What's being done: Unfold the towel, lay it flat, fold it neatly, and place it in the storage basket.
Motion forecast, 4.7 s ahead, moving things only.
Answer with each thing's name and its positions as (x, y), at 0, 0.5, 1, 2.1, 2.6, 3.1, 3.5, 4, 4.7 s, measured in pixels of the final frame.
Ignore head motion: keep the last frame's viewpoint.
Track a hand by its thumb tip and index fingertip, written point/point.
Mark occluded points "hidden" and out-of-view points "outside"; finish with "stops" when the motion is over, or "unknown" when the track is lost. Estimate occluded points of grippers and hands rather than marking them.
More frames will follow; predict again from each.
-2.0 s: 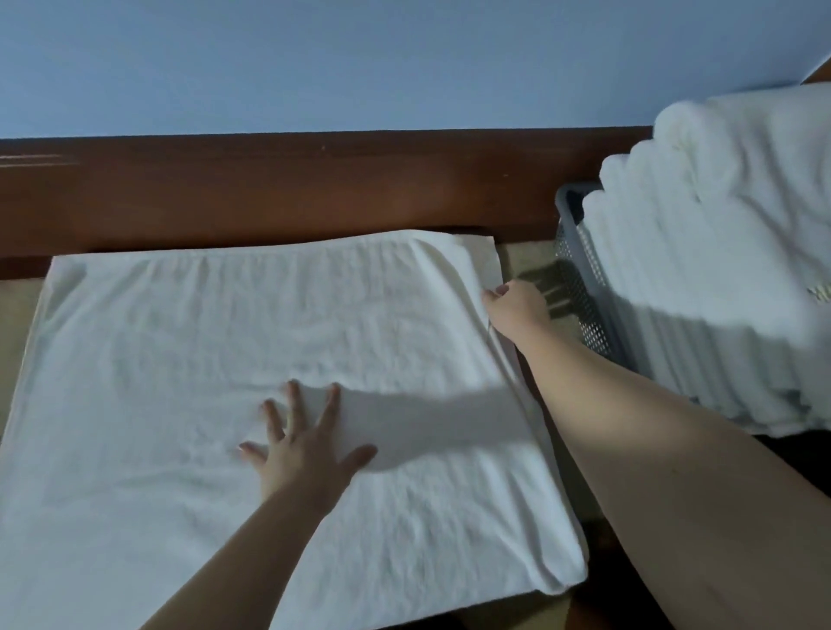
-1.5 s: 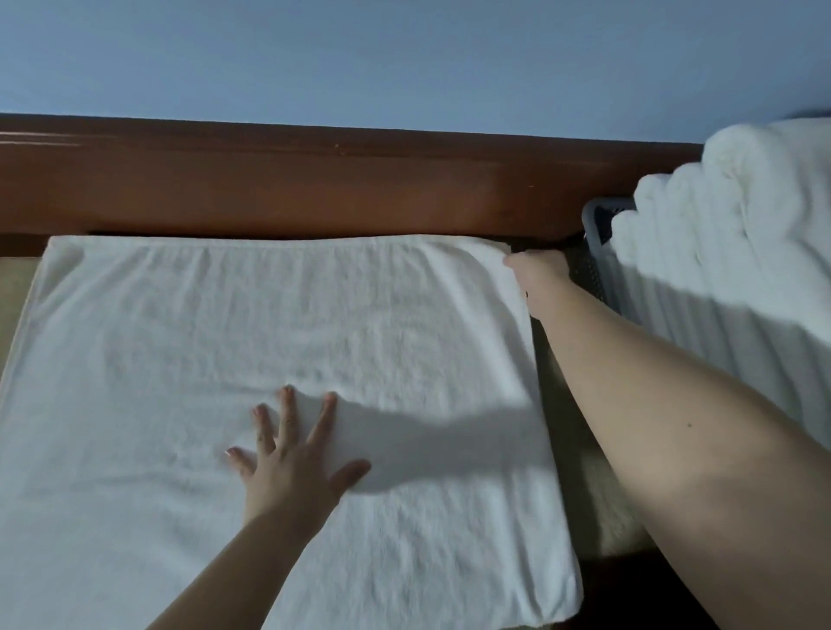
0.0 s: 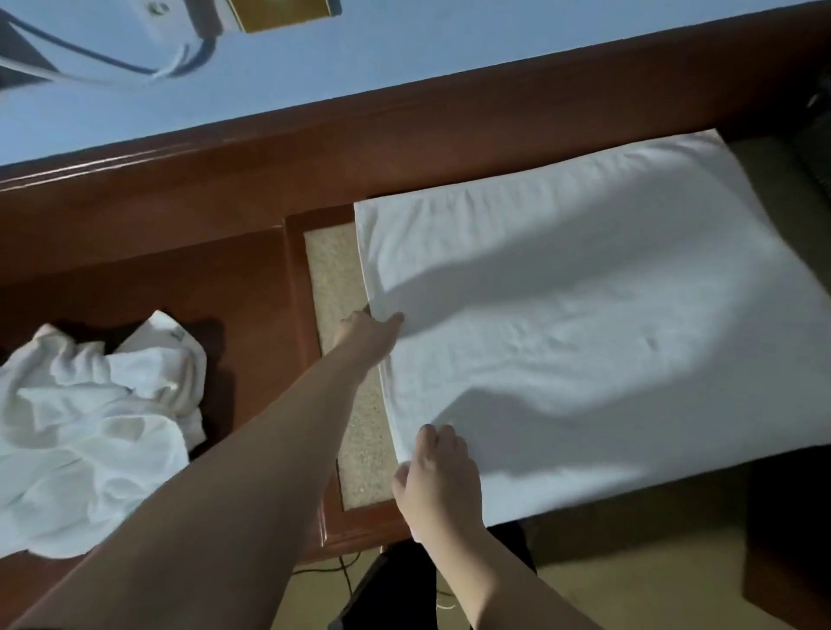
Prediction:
white hotel towel with gold lettering: (578, 318) (602, 321) (643, 306) (670, 327) (710, 309) (649, 326) (635, 320) (659, 315) (658, 323)
left hand: (401, 311)/(368, 316) (398, 271)/(398, 276) (558, 189)/(559, 188) (610, 205)/(627, 198) unknown
right hand: (403, 484)/(422, 465) (448, 435)/(453, 439) (685, 437)/(676, 424) (777, 489)/(779, 492) (772, 559)/(774, 572) (724, 602)/(738, 596) (732, 544)/(731, 551) (807, 514)/(801, 512) (796, 509)/(790, 518)

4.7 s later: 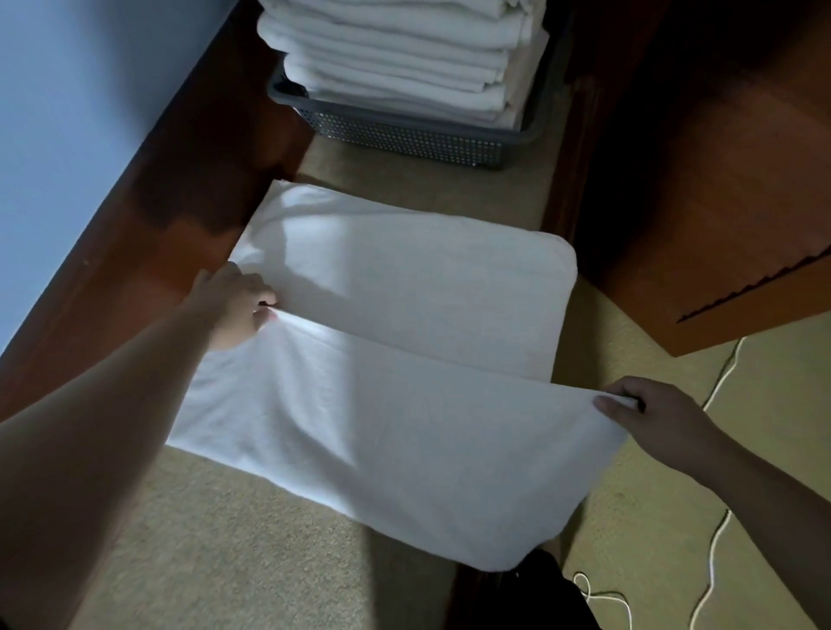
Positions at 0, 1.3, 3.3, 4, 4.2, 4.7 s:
white hotel towel with gold lettering: (396, 366) (392, 363) (366, 409) (379, 427) (377, 421) (364, 433)
left hand: (275, 309)/(274, 301) (284, 310)/(274, 290) (160, 327)/(163, 304) (218, 413)/(202, 416) (213, 417)/(194, 417) (368, 495)/(381, 511)
right hand: (597, 400)/(601, 413) (576, 401)/(570, 394) (574, 526)/(568, 499) (566, 606)/(547, 582) (558, 617)/(546, 593) (502, 439)/(465, 408)

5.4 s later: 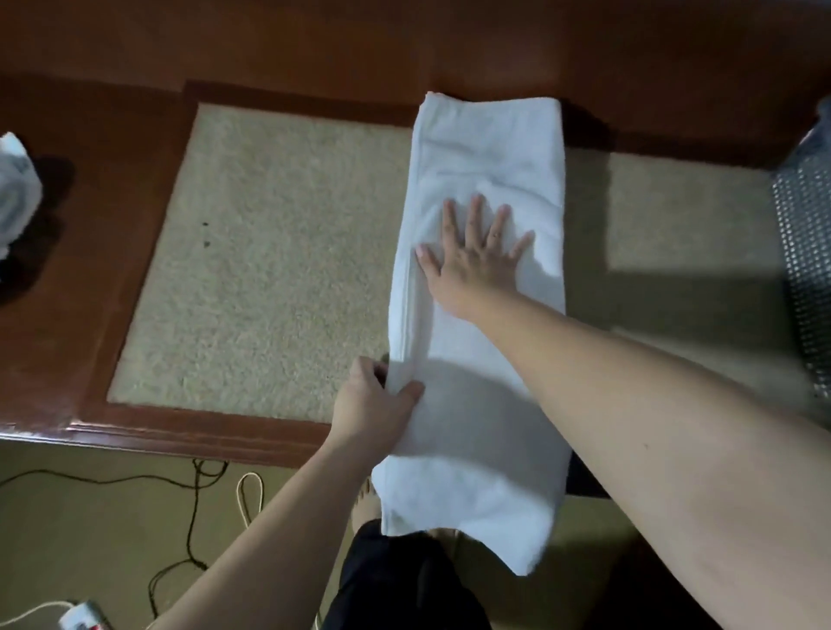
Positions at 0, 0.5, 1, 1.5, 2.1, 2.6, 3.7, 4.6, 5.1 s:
white hotel towel with gold lettering: (478, 331) (480, 320) (481, 313) (480, 325) (490, 356) (539, 400) (496, 199) (490, 220) (492, 190)
left hand: (415, 380)/(387, 377) (412, 382)/(388, 374) (400, 473)/(365, 486) (439, 494)/(390, 494) (411, 599)/(386, 573) outside/(450, 611) (462, 52)/(444, 78) (506, 141)/(494, 101) (506, 188)/(487, 142)
right hand: (423, 244)/(452, 203) (457, 179)/(484, 146) (569, 486)/(595, 501) (539, 497)/(528, 507) (560, 578)/(576, 547) (664, 611)/(641, 580) (585, 72)/(586, 84) (515, 150)/(529, 125) (516, 198)/(521, 161)

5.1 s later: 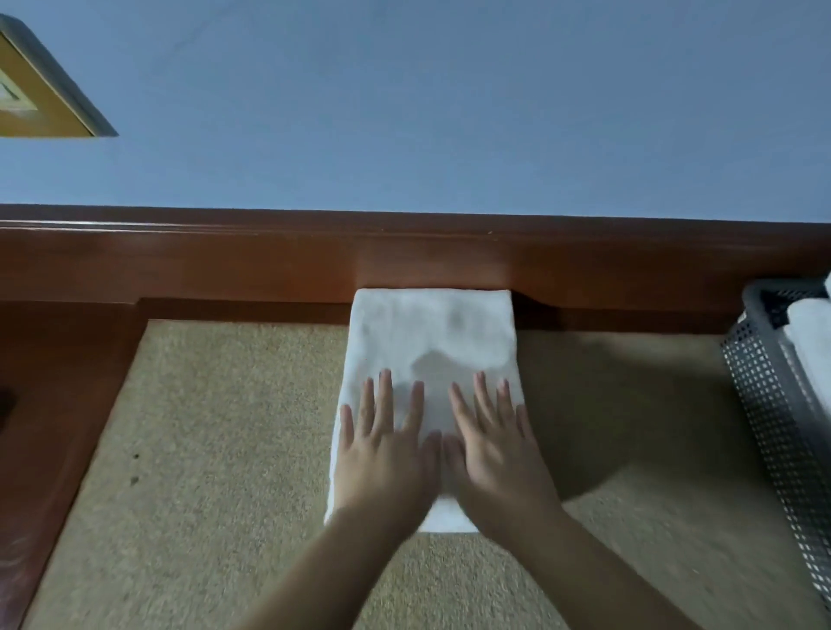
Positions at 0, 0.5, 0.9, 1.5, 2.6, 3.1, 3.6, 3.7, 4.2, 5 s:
white hotel towel with gold lettering: (431, 396) (431, 396) (433, 402) outside (460, 524) (587, 547) outside outside outside hidden
left hand: (435, 420)/(414, 368) (437, 465)/(409, 408) (365, 522)/(382, 454) outside (395, 530)/(366, 553) (525, 488)/(491, 526) unknown
right hand: (447, 429)/(453, 380) (449, 483)/(456, 430) (503, 525)/(483, 470) outside (554, 535)/(555, 551) (799, 501)/(759, 537) unknown

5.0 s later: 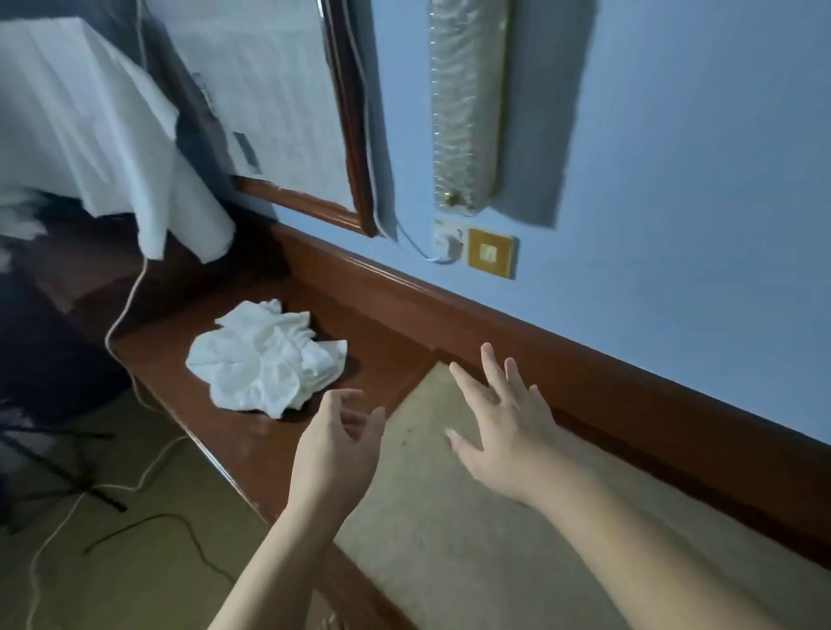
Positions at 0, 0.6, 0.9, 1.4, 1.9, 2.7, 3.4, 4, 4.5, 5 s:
white hotel towel with gold lettering: (264, 360) (251, 346) (240, 335) (277, 274) (425, 141) outside outside outside outside outside
left hand: (380, 406)/(364, 395) (247, 373)/(249, 360) (264, 354)/(269, 330) (285, 205)/(289, 209) outside unknown
right hand: (447, 424)/(456, 357) (282, 368)/(298, 365) (285, 356)/(279, 355) (334, 186)/(313, 179) outside unknown

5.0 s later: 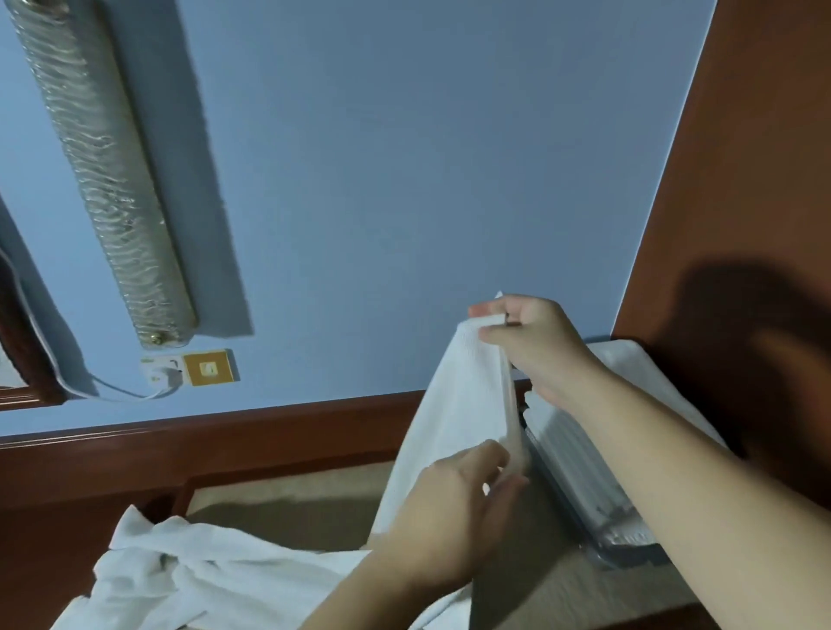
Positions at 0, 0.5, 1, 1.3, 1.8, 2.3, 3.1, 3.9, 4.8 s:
white hotel towel with gold lettering: (377, 546) (381, 572) (351, 515) (354, 493) (381, 529) (332, 531) (362, 527) (322, 565) (352, 506)
left hand: (522, 476)/(500, 488) (378, 578)/(344, 596) (321, 356)/(328, 357) (255, 364)/(240, 378) (239, 452)/(239, 467) (388, 369)/(363, 364) (240, 489)/(234, 489) (299, 485)/(263, 487) (187, 428)/(185, 425)
right hand: (483, 329)/(469, 310) (574, 354)/(541, 333) (513, 366)/(526, 371) (543, 316)/(562, 310) (534, 314)/(553, 334) (371, 392)/(384, 377) (482, 376)/(488, 379) (378, 417)/(378, 430) (448, 370)/(441, 366)

